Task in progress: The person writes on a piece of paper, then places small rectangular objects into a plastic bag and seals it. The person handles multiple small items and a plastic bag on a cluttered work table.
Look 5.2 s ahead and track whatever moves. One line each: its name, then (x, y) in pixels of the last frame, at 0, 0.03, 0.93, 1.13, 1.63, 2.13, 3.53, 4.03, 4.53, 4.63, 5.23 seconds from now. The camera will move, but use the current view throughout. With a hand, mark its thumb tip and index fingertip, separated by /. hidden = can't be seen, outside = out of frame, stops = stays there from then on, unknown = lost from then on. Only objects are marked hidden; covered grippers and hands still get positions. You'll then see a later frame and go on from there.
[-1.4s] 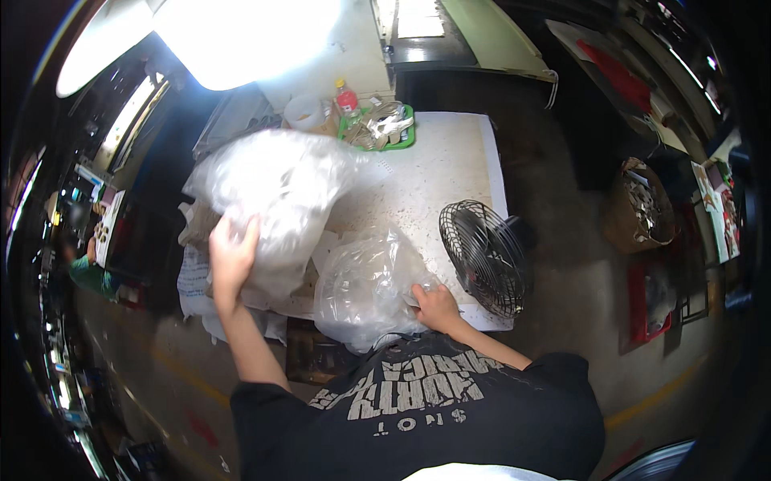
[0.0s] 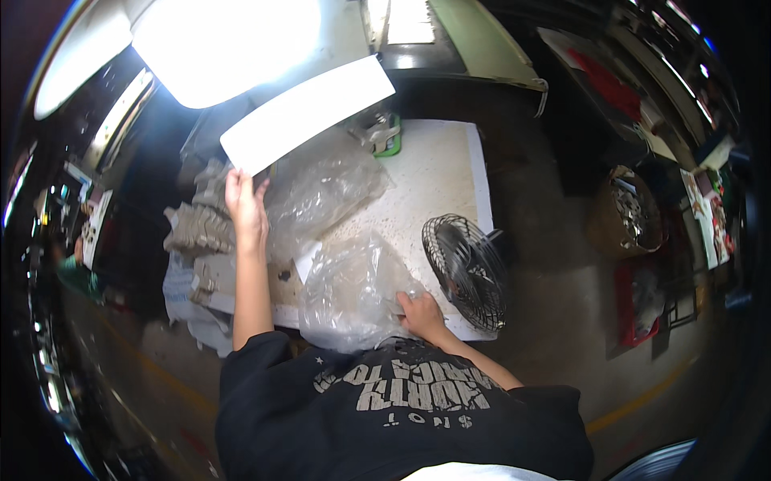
long white paper sheet: (307, 112) (300, 127) (332, 144) (354, 135) (390, 186) (303, 301) (302, 298) (304, 303) (309, 307) (309, 307) (309, 299)
clear plastic bag: (359, 292) (357, 294) (350, 289) (349, 295) (348, 289) (388, 256) (388, 218) (352, 244) stops
blue ballpoint pen: hidden hidden hidden hidden hidden hidden hidden (370, 287) (378, 298) (385, 287) (346, 292)
left hand: (240, 168)/(247, 166) (233, 190)/(239, 187) (290, 199)/(294, 193) (334, 169)/(338, 164) (303, 214)/(310, 213) (247, 322)/(255, 324) (296, 321)/(285, 305) (292, 316)/(288, 305) (313, 261)/(303, 240) (313, 261)/(304, 240) (269, 305)/(265, 290)
right hand: (400, 317)/(402, 305) (400, 317)/(402, 304) (409, 294)/(413, 276) (418, 312)/(430, 282) (384, 335)/(365, 310) (393, 226)/(388, 212) (380, 262)/(390, 258) (358, 292)/(368, 283) (373, 307)/(382, 297) (381, 297)/(388, 288) (343, 297)/(347, 288)

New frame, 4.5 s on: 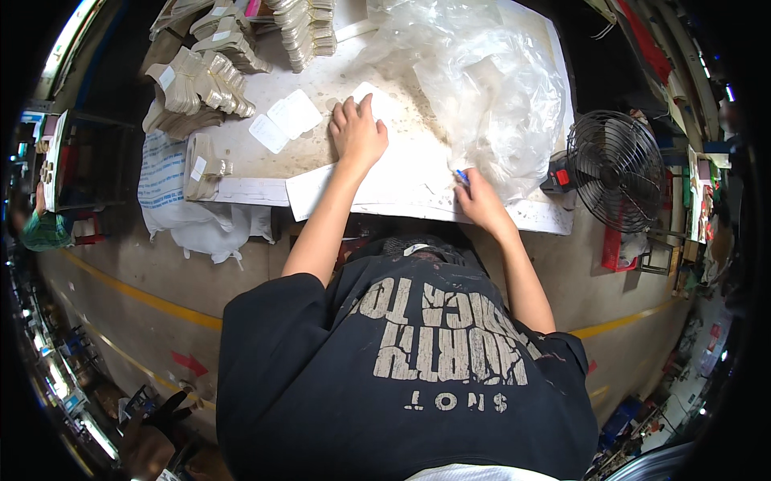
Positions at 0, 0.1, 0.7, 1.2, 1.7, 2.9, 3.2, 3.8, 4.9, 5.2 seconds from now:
long white paper sheet: (367, 184) (367, 184) (369, 174) (370, 173) (372, 173) (373, 160) (373, 169) stops
blue ballpoint pen: (461, 177) (469, 165) (437, 166) (440, 151) (460, 156) (459, 182) (451, 182) (435, 195) (446, 189) (458, 179)
left hand: (377, 124)/(365, 97) (377, 125)/(366, 97) (314, 183)/(310, 163) (325, 187)/(323, 170) (324, 185)/(320, 167) (407, 191)/(392, 157) (391, 208)/(395, 188) (389, 210)/(401, 189) (390, 209)/(400, 188) (374, 206)/(375, 183)
right hand: (457, 187)/(464, 177) (465, 176)/(472, 166) (436, 172)/(436, 161) (431, 143)/(436, 164) (453, 139)/(439, 157) (448, 167)/(444, 156) (434, 160)/(429, 182) (417, 172)/(420, 186) (427, 163)/(419, 180) (448, 151)/(435, 167)

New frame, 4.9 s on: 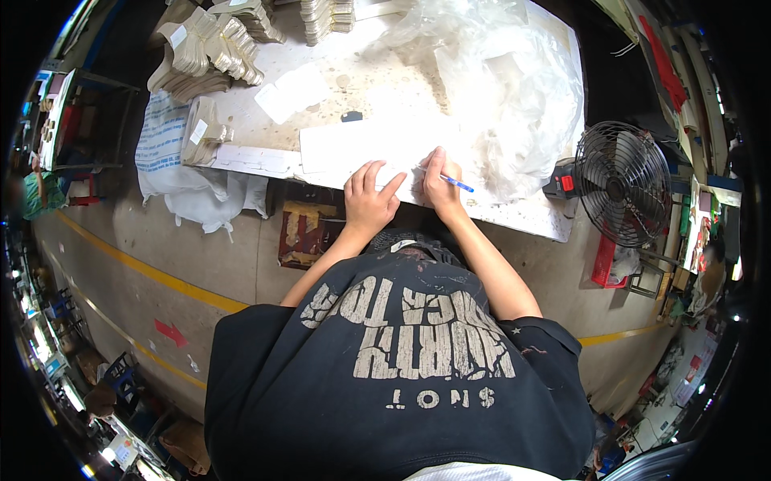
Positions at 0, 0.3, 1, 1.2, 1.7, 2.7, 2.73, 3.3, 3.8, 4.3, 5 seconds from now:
blue ballpoint pen: (449, 179) (462, 171) (455, 184) (456, 183) (455, 185) (421, 189) (421, 189) (422, 186) (464, 182) (461, 181) (430, 183)
small white card: (312, 83) (312, 83) (312, 83) (314, 80) (366, 130) (392, 172) (392, 172) (393, 171) hidden hidden hidden
small white card: (294, 91) (294, 91) (294, 91) (294, 91) (294, 91) (294, 91) (294, 91) (294, 91) (294, 91) (298, 90) (394, 176)
left hand: (389, 193)/(402, 173) (374, 188)/(378, 165) (318, 106)/(301, 63) (318, 103)/(305, 62) (362, 144)/(358, 148) (372, 201)/(390, 189) (372, 201)/(390, 189) (373, 201)/(391, 187) (337, 141)/(336, 117) (306, 107)/(273, 59) (397, 195)/(386, 159)
right hand: (433, 151)/(422, 168) (456, 141)/(441, 157) (444, 156)/(433, 176) (444, 157)/(432, 177) (445, 157)/(433, 176) (407, 162)/(408, 177) (407, 162)/(408, 177) (411, 160)/(410, 174) (457, 155)/(440, 170) (456, 153)/(440, 169) (414, 159)/(413, 175)

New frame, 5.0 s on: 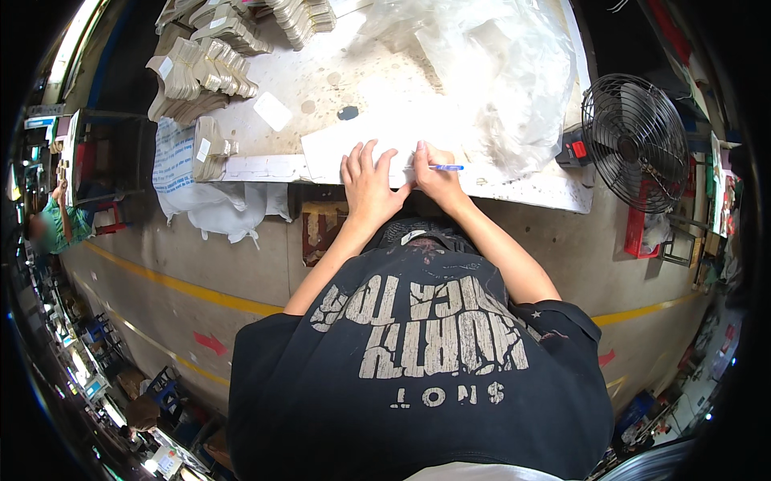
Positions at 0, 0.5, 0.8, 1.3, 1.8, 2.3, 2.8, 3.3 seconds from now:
blue ballpoint pen: (436, 167) (432, 177) (432, 175) (443, 172) (466, 169) (439, 176) (430, 182) (432, 180)
small white card: (272, 111) (272, 111) (272, 111) (272, 111) (271, 108) (391, 169) stops
left hand: (407, 184)/(389, 149) (403, 186)/(396, 158) (404, 186)/(396, 157) (309, 135)/(283, 106) (280, 125)/(248, 89) (399, 191)/(388, 170) stops
right hand: (416, 145)/(418, 161) (410, 154)/(414, 169) (412, 154)/(415, 168) (417, 151)/(419, 169) (453, 140)/(443, 159) (418, 154)/(418, 169) stops

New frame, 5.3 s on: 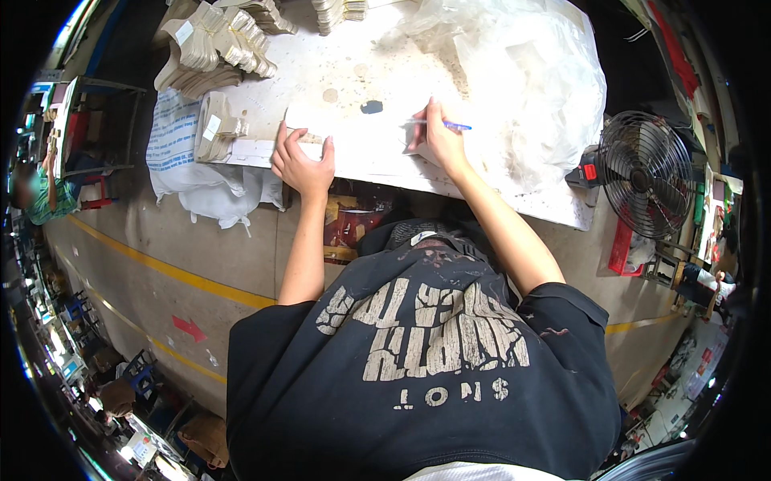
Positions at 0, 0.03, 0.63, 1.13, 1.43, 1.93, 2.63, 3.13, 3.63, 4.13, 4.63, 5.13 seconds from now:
long white paper sheet: (388, 142) (388, 142) (388, 142) (388, 142) (388, 142) (388, 142) (388, 142) (388, 142) (388, 142) (388, 142) (386, 126) (300, 180)
blue ballpoint pen: (443, 124) (441, 130) (442, 135) (461, 150) (484, 164) (431, 125) (459, 124) (523, 149) (514, 140) (507, 134) (504, 130) (495, 138)
small white card: (308, 118) (309, 117) (308, 114) (307, 112) (322, 82) stops
right hand: (427, 103)/(413, 123) (426, 106)/(413, 127) (433, 113)/(422, 130) (450, 125)/(432, 142) (474, 143)/(461, 159) (415, 105)/(409, 126) (442, 103)/(433, 117) (517, 152)/(517, 158) (509, 149)/(518, 138) (508, 148)/(510, 136) (506, 145)/(504, 131) (497, 152)/(498, 152)

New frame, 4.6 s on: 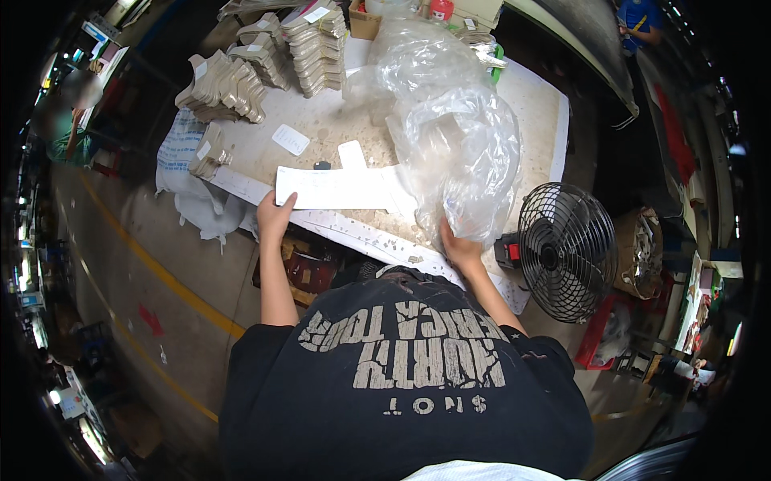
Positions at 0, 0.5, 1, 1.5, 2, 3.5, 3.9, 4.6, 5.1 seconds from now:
long white paper sheet: (336, 189) (248, 212) (247, 288) (352, 359) (576, 390) (611, 35) hidden hidden hidden
blue ballpoint pen: (447, 209) (435, 215) (388, 217) (390, 222) (390, 222) hidden hidden hidden hidden
left hand: (297, 195)/(288, 193) (216, 248)/(212, 239) (224, 329)/(218, 318) (295, 347)/(291, 328) (576, 379)/(572, 360) (614, 56)/(602, 52) outside unknown
right hand: (442, 223)/(446, 210) (430, 228)/(435, 229) (381, 253)/(379, 225) outside (625, 422)/(641, 409) unknown

